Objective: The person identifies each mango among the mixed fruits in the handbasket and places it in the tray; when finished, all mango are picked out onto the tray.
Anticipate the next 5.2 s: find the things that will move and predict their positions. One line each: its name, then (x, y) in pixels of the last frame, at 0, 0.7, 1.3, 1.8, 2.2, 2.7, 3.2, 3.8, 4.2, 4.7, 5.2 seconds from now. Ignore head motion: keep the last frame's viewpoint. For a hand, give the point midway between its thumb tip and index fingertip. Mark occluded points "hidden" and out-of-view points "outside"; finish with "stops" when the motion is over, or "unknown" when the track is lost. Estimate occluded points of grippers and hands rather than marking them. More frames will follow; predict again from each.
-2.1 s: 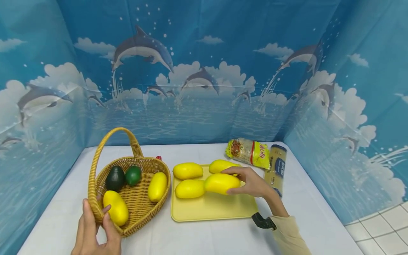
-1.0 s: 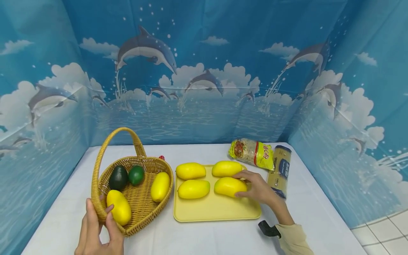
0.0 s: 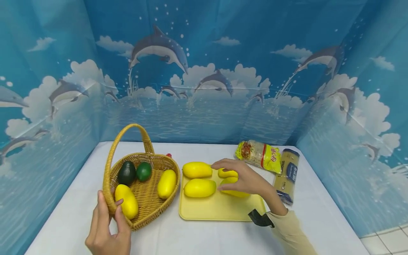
yellow mango: (127, 201) (127, 201) (126, 201) (131, 200) (133, 200) (134, 193) (146, 184) (169, 188) (189, 197) (200, 206) (201, 210)
right hand: (220, 177) (144, 182) (124, 196) (126, 199) (130, 198) (133, 189) (150, 181) (173, 186) (192, 197) (203, 206) (205, 210)

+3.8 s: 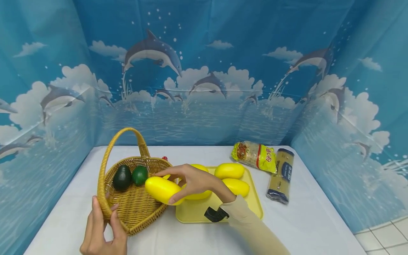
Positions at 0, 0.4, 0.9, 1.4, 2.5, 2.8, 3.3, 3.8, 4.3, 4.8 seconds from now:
yellow mango: (164, 191) (185, 199) (196, 208) stops
yellow mango: (164, 178) (164, 178) (164, 178) (164, 178) (164, 178) (164, 178) (164, 178) (164, 178) (163, 186) (162, 189)
right hand: (169, 189) (188, 199) (199, 208) (201, 212) (206, 208) (206, 207) (203, 199) (179, 186) (165, 180) (165, 182)

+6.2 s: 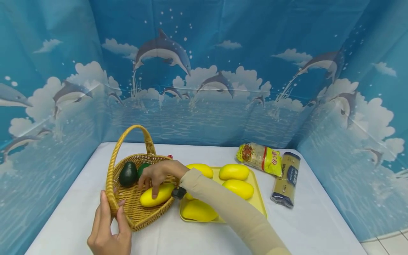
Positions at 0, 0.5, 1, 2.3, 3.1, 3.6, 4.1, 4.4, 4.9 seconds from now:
yellow mango: (157, 195) (157, 194) (158, 188) (142, 203) (157, 183) (187, 192) (225, 209) (238, 213) (244, 212)
right hand: (152, 194) (154, 193) (159, 180) (146, 200) (162, 177) (192, 187) (229, 204) (243, 207) (248, 208)

